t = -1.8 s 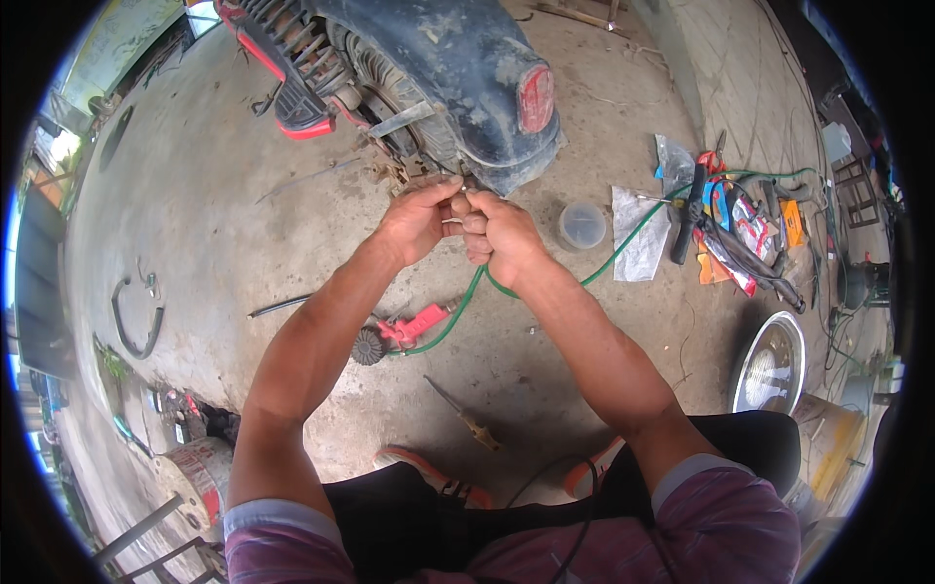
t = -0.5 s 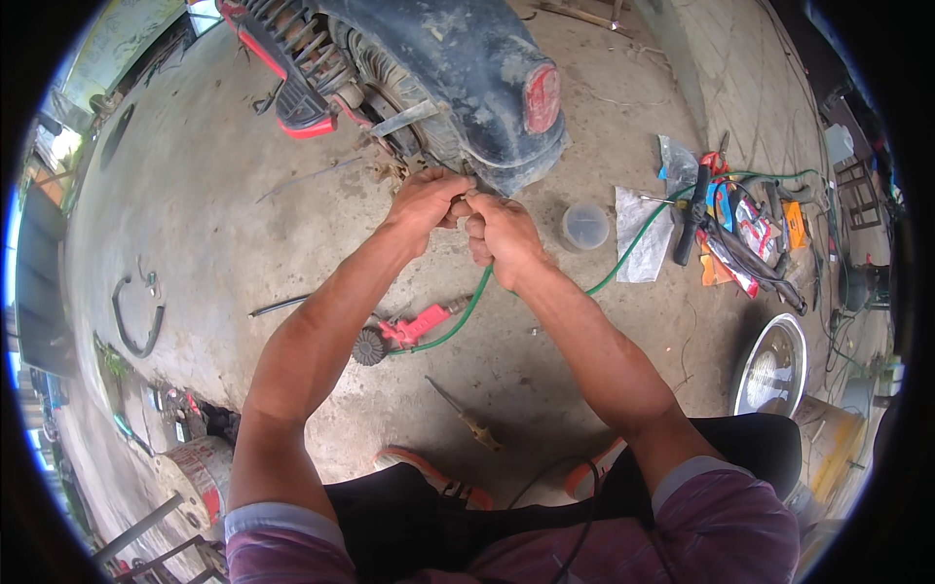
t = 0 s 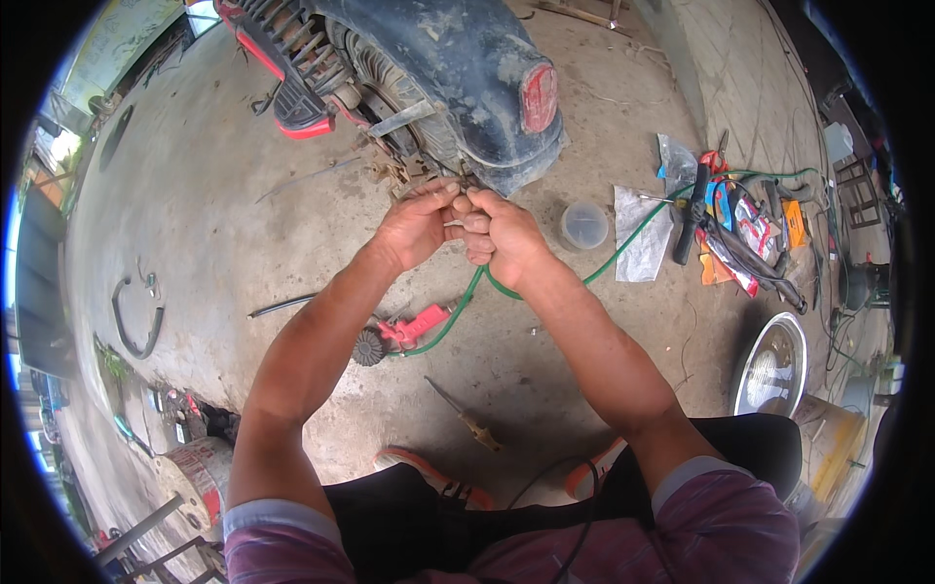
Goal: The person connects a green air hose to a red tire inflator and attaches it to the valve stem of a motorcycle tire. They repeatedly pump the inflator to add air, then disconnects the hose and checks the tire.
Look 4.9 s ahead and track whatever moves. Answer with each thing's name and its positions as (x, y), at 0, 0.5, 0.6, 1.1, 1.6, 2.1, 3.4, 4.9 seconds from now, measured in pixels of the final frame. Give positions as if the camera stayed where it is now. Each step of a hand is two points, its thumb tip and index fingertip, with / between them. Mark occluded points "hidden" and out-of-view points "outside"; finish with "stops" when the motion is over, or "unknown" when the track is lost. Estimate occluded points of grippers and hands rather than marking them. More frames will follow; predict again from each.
green air hose: (595, 276) (595, 275) (595, 274) (595, 275) (597, 275) (598, 275) (602, 280) (563, 303)
left hand: (449, 183)/(454, 194) (456, 173)/(459, 192) (457, 175)/(462, 191) (461, 176)/(464, 189) (460, 176)/(464, 189) (461, 174)/(469, 191) (464, 181)/(468, 195) (448, 287)/(443, 284)
right hand: (472, 190)/(461, 208) (473, 188)/(459, 205) (473, 188)/(459, 205) (472, 189)/(460, 208) (470, 188)/(459, 208) (472, 186)/(463, 207) (477, 190)/(466, 213) (499, 207)/(496, 227)

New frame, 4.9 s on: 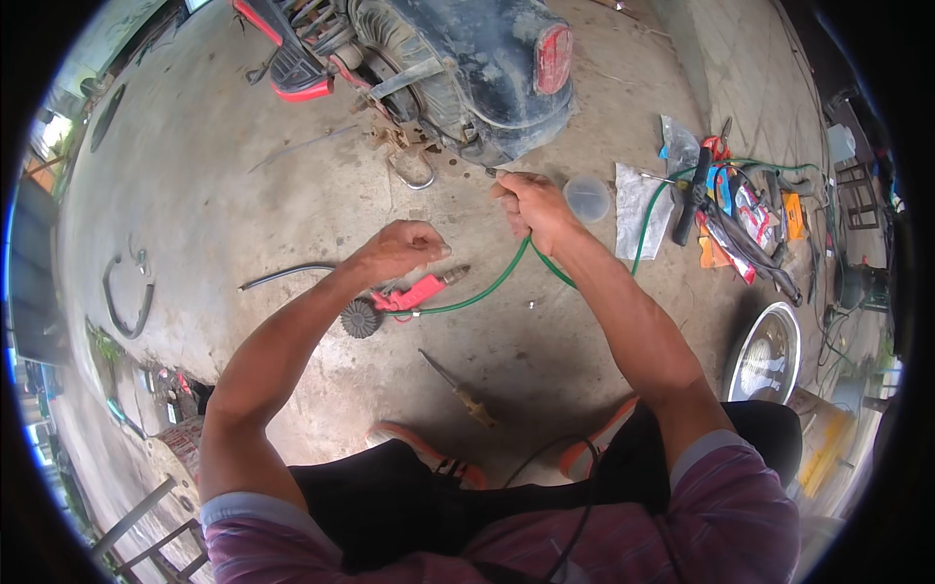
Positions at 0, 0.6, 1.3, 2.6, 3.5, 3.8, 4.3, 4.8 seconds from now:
green air hose: (562, 276) (639, 296) (579, 289) (507, 336) (567, 303) (565, 300) (563, 304) (560, 309)
red tire inflator with gauge and black hose: (402, 301) (407, 295) (401, 301) (401, 301) (387, 292) (379, 298) (374, 300) (370, 291)
left hand: (444, 256)/(440, 253) (435, 309)/(434, 306) (426, 267)/(419, 266) (435, 230)/(441, 242) (436, 283)/(438, 271) (436, 286)/(434, 274) (445, 301)/(435, 291) (450, 295)/(435, 287)
right hand: (500, 175)/(496, 195) (495, 190)/(503, 210) (430, 293)/(434, 277) (453, 260)/(457, 275) (494, 267)/(493, 263) (488, 270)/(486, 263) (483, 278)/(479, 274) (476, 287)/(486, 282)

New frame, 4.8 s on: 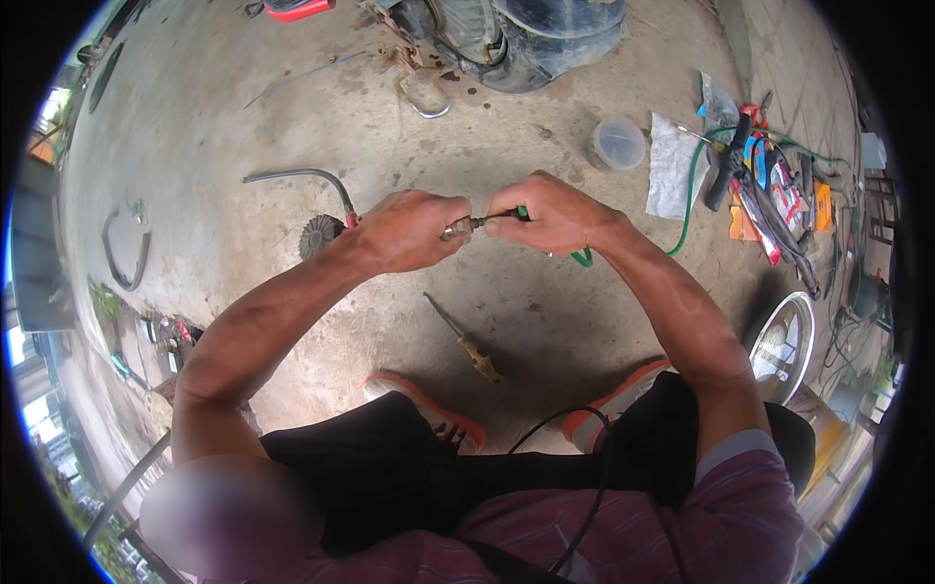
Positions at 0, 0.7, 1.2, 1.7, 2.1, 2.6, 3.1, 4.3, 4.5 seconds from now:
green air hose: (586, 263) (586, 268) (564, 280) (637, 259) (569, 305) (560, 297) (556, 284) (541, 296) (535, 306)
left hand: (462, 237)/(447, 227) (459, 240)/(448, 236) (443, 240)/(434, 236) (448, 254)/(443, 246) (449, 256)/(447, 246) (442, 246)/(449, 237) (443, 240)/(447, 229) (446, 232)/(447, 220) (446, 229)/(444, 215)
right hand: (493, 229)/(504, 224) (498, 246)/(507, 238) (501, 253)/(502, 239) (482, 254)/(484, 240) (478, 260)/(490, 267) (476, 264)/(489, 261) (471, 251)/(487, 241) (469, 224)/(484, 244) (468, 209)/(476, 248)

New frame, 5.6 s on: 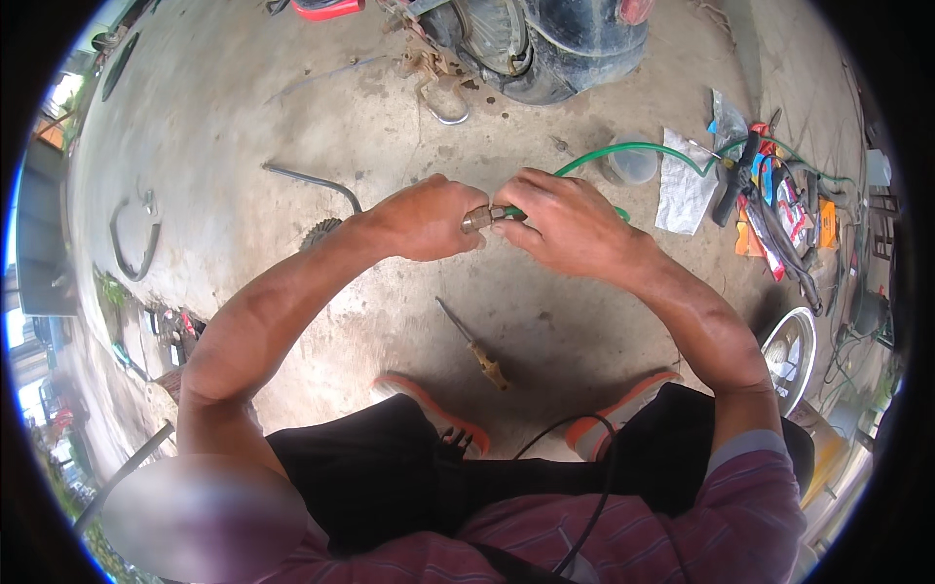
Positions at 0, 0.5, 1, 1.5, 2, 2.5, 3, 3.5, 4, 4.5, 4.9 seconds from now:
green air hose: (628, 146) (625, 189) (623, 219) (609, 307) (595, 253) (630, 192) (618, 246) (618, 179) (615, 232) (622, 236) (649, 238)
red tire inflator with gauge and black hose: (377, 229) (375, 224) (369, 217) (364, 200) (364, 198) (382, 204) (376, 251) (381, 213) (394, 242) (457, 266) (516, 295)
left hand: (474, 246)/(462, 233) (482, 231)/(474, 219) (478, 220)/(467, 208) (470, 192)/(467, 174) (461, 202)/(442, 190) (469, 210)/(463, 196) (461, 233)/(447, 218) (463, 227)/(456, 210) (475, 257)/(473, 245) (480, 277)/(482, 251) (344, 157)/(347, 187)
right hand: (504, 226)/(518, 211) (501, 211)/(520, 238) (496, 197)/(519, 203) (490, 186)/(510, 215) (551, 436)/(549, 442) (543, 448)/(544, 447) (544, 480)/(547, 478) (546, 390)/(555, 390) (551, 372)/(532, 346) (495, 285)/(500, 275) (576, 313)/(577, 305)

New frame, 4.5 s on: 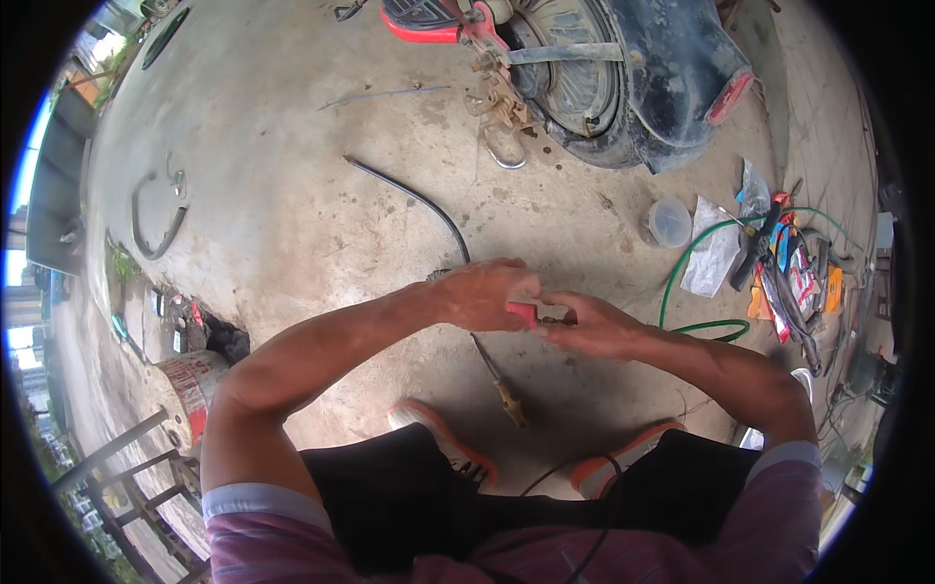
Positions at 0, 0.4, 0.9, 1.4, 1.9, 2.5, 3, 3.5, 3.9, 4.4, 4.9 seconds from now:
green air hose: (668, 299) (686, 301) (679, 314) (684, 316) (684, 315) (685, 314) (698, 350) stops
red tire inflator with gauge and black hose: (504, 305) (553, 339) (564, 343) (587, 359) (593, 365) (592, 373) (610, 367) (609, 366) (616, 365) stops
left hand: (526, 319)/(530, 294) (399, 179)/(397, 208) (403, 173)/(405, 197) (506, 136)/(501, 153) (564, 174)/(546, 181) (575, 151)/(579, 192) (562, 138)/(575, 178) (569, 138)/(587, 175) (563, 138)/(585, 157) (570, 140)/(571, 124) (568, 138)/(579, 124)
right hand: (540, 328)/(541, 318) (608, 362)/(607, 354) (609, 367)/(614, 355) (616, 390)/(631, 378) (618, 393)/(631, 371) (624, 389)/(635, 374) (620, 175)/(628, 134) (618, 170)/(614, 133) stops

